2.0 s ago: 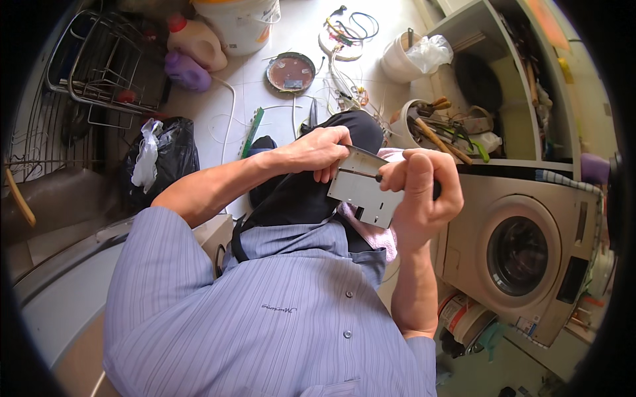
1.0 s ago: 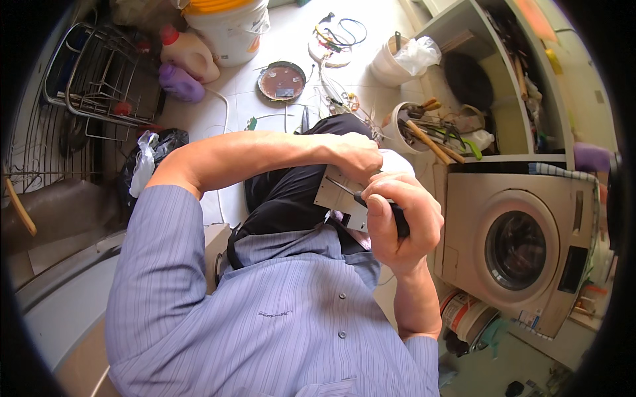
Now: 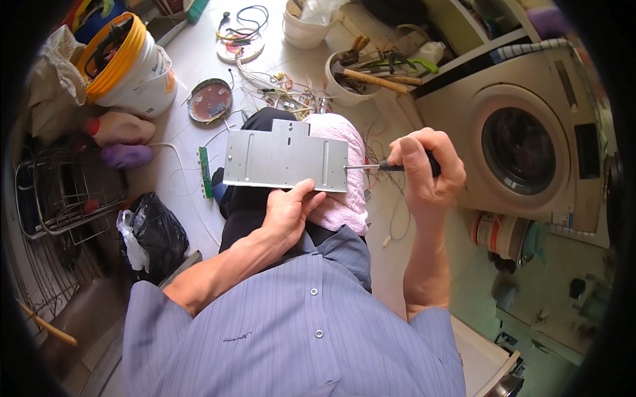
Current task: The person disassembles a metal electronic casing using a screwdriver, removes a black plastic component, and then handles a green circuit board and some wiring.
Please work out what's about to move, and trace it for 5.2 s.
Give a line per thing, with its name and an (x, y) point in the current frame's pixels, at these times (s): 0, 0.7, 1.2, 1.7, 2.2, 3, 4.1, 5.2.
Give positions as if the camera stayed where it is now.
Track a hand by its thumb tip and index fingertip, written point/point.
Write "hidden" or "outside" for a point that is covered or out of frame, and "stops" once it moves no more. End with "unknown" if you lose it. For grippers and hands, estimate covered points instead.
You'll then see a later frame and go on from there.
gray metal electronic casing: (285, 159) (281, 167) (277, 172) (280, 171) (274, 172) (276, 169) (279, 177) (292, 161)
black-handled screwdriver: (390, 167) (392, 149) (384, 146) (395, 175) (387, 179) (390, 182) (388, 179) (333, 166)
left hand: (309, 180)/(310, 174) (326, 197)/(327, 147) (323, 201)/(324, 148) (329, 203)/(332, 148) (323, 199)/(327, 150) (326, 197)/(331, 147) (315, 167)/(310, 145) (290, 146)/(290, 121)
right hand: (402, 139)/(404, 144) (402, 128)/(402, 123) (402, 121)/(407, 134) (419, 183)/(417, 189) (411, 194)/(404, 177) (400, 189)/(401, 187) (402, 191)/(400, 181) (350, 190)/(345, 169)

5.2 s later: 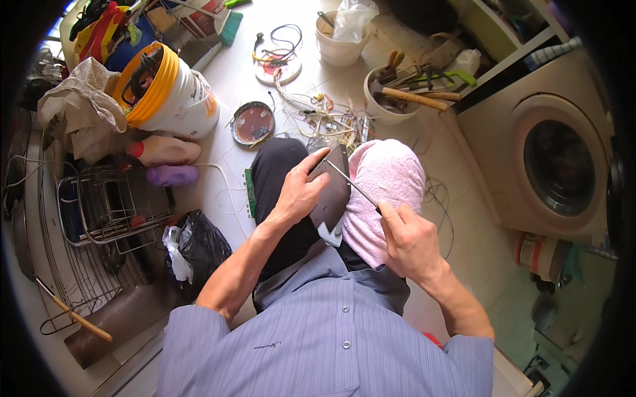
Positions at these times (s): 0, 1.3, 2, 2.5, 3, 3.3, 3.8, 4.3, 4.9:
gray metal electronic casing: (331, 191) (322, 188) (320, 184) (323, 185) (322, 184) (321, 184) (321, 181) (322, 176) (321, 173)
black-handled screwdriver: (369, 198) (381, 179) (379, 182) (387, 188) (387, 186) (385, 189) (384, 189) (385, 191) (379, 183)
left hand: (328, 176)/(328, 150) (324, 190)/(320, 168) (364, 216)/(364, 204) (362, 170)/(377, 181) (359, 169)/(374, 179) (358, 171)/(371, 181) (361, 176)/(371, 188) (330, 195)/(314, 166) (321, 186)/(313, 165)
right hand: (386, 223)/(381, 202) (406, 185)/(393, 171) (397, 191)/(390, 174) (408, 190)/(401, 203) (408, 193)/(404, 194) (405, 201)/(402, 196) (406, 200)/(394, 202) (408, 200)/(397, 202) (408, 189)/(392, 171)

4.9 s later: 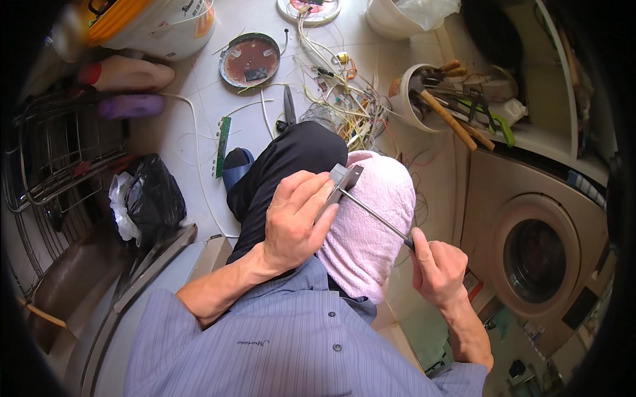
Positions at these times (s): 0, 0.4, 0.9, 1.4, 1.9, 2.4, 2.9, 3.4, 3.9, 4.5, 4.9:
black-handled screwdriver: (394, 229) (404, 242) (398, 243) (391, 235) (400, 223) (410, 239) (407, 238) (404, 237) (401, 237) (399, 236) (403, 241)
left hand: (329, 208)/(330, 182) (379, 253)/(396, 231) (375, 245)/(393, 227) (333, 205)/(327, 182) (333, 204)/(327, 180) (389, 237)/(394, 227) (387, 238)/(393, 228) (383, 237)/(385, 231) stops
right hand: (418, 248)/(416, 229) (413, 253)/(415, 238) (413, 259)/(397, 252) (408, 258)/(394, 252) (432, 245)/(418, 217) (419, 251)/(413, 234) (411, 245)/(418, 230) (407, 250)/(412, 238) (409, 260)/(399, 252) (405, 257)/(399, 246) (420, 259)/(406, 261)

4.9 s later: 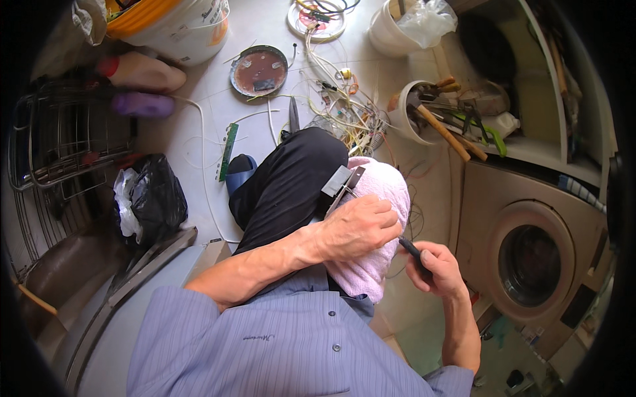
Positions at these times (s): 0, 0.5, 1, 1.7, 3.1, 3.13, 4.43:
black-handled screwdriver: (402, 240) (403, 241) (402, 239) (400, 239) (403, 223) (403, 223) (402, 228)
left hand: (385, 238)/(390, 231) (383, 239)/(385, 233) (385, 238)/(385, 232) (382, 230)/(384, 227) (389, 220)/(392, 215) (389, 220)/(392, 215) (389, 226)/(389, 220)
right hand: (418, 256)/(405, 259) (428, 254)/(405, 256) (424, 259)/(411, 257) (409, 261)/(418, 255) (419, 235)/(417, 218) (419, 234)/(417, 217) (418, 246)/(417, 248)

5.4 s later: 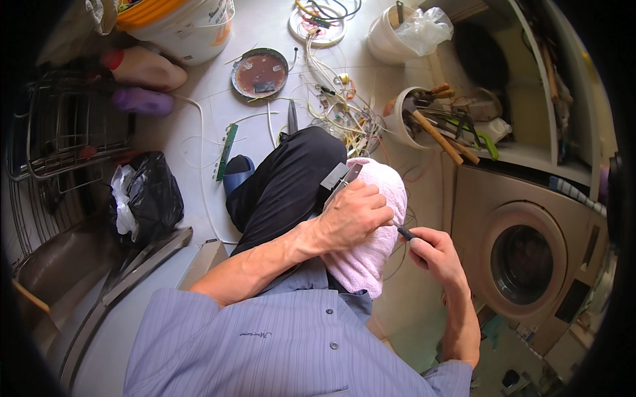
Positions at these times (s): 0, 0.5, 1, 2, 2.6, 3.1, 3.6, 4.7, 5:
gray metal electronic casing: (336, 189) (337, 189) (337, 187) (355, 208) (351, 210) (353, 208) (354, 210) (317, 137) (340, 191)
black-handled screwdriver: (399, 228) (397, 230) (396, 231) (384, 218) (370, 187) (380, 183) (388, 181) (423, 203) (396, 222)
left hand: (386, 220)/(386, 216) (381, 223)/(386, 220) (382, 224)/(384, 221) (350, 216)/(363, 173) (351, 210)/(362, 175) (350, 209)/(360, 170) (354, 210)/(360, 172) (299, 70)/(314, 74) (354, 126)/(359, 137)
right hand: (412, 244)/(406, 238) (418, 243)/(405, 248) (408, 251)/(399, 241) (366, 248)/(378, 232) (362, 219)/(361, 224) (367, 217)/(364, 221) (374, 215)/(370, 217) (398, 227)/(398, 228) (386, 241)/(400, 221)

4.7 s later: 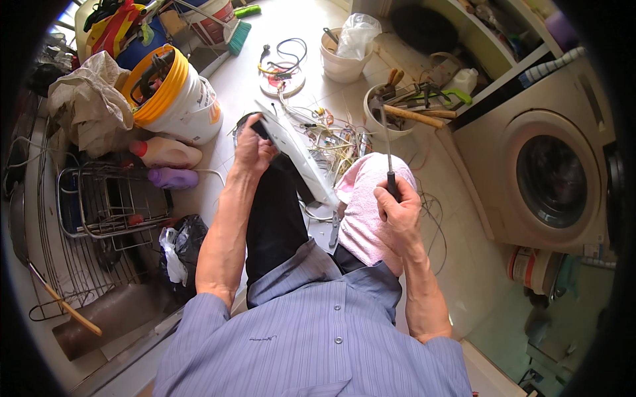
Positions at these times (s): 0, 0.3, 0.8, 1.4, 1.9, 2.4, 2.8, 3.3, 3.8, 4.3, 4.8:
gray metal electronic casing: (295, 154) (313, 177) (323, 194) (315, 187) (319, 188) (314, 186) (324, 189) (332, 197) (330, 199) (293, 167) (334, 174)
black-handled screwdriver: (389, 161) (339, 168) (334, 153) (326, 132) (361, 171) (370, 210) (333, 146) (348, 151) (348, 136) (375, 140) (388, 115)
left hand: (261, 113)/(274, 112) (317, 134)/(325, 141) (321, 159)/(327, 158) (308, 209)/(316, 166) (315, 218)/(324, 172) (302, 208)/(311, 173) (324, 208)/(328, 174) (324, 218)/(330, 185) (326, 200)/(337, 168) (232, 159)/(249, 130) (282, 215)/(295, 168)
right hand: (377, 190)/(379, 192) (347, 190)/(334, 163) (336, 180)/(328, 162) (327, 169)/(324, 157) (373, 196)/(372, 183) (389, 230)/(382, 210) (326, 175)/(338, 171) (350, 184)/(352, 177) (352, 167)/(357, 168) (362, 158)/(360, 158) (381, 152)/(384, 141)

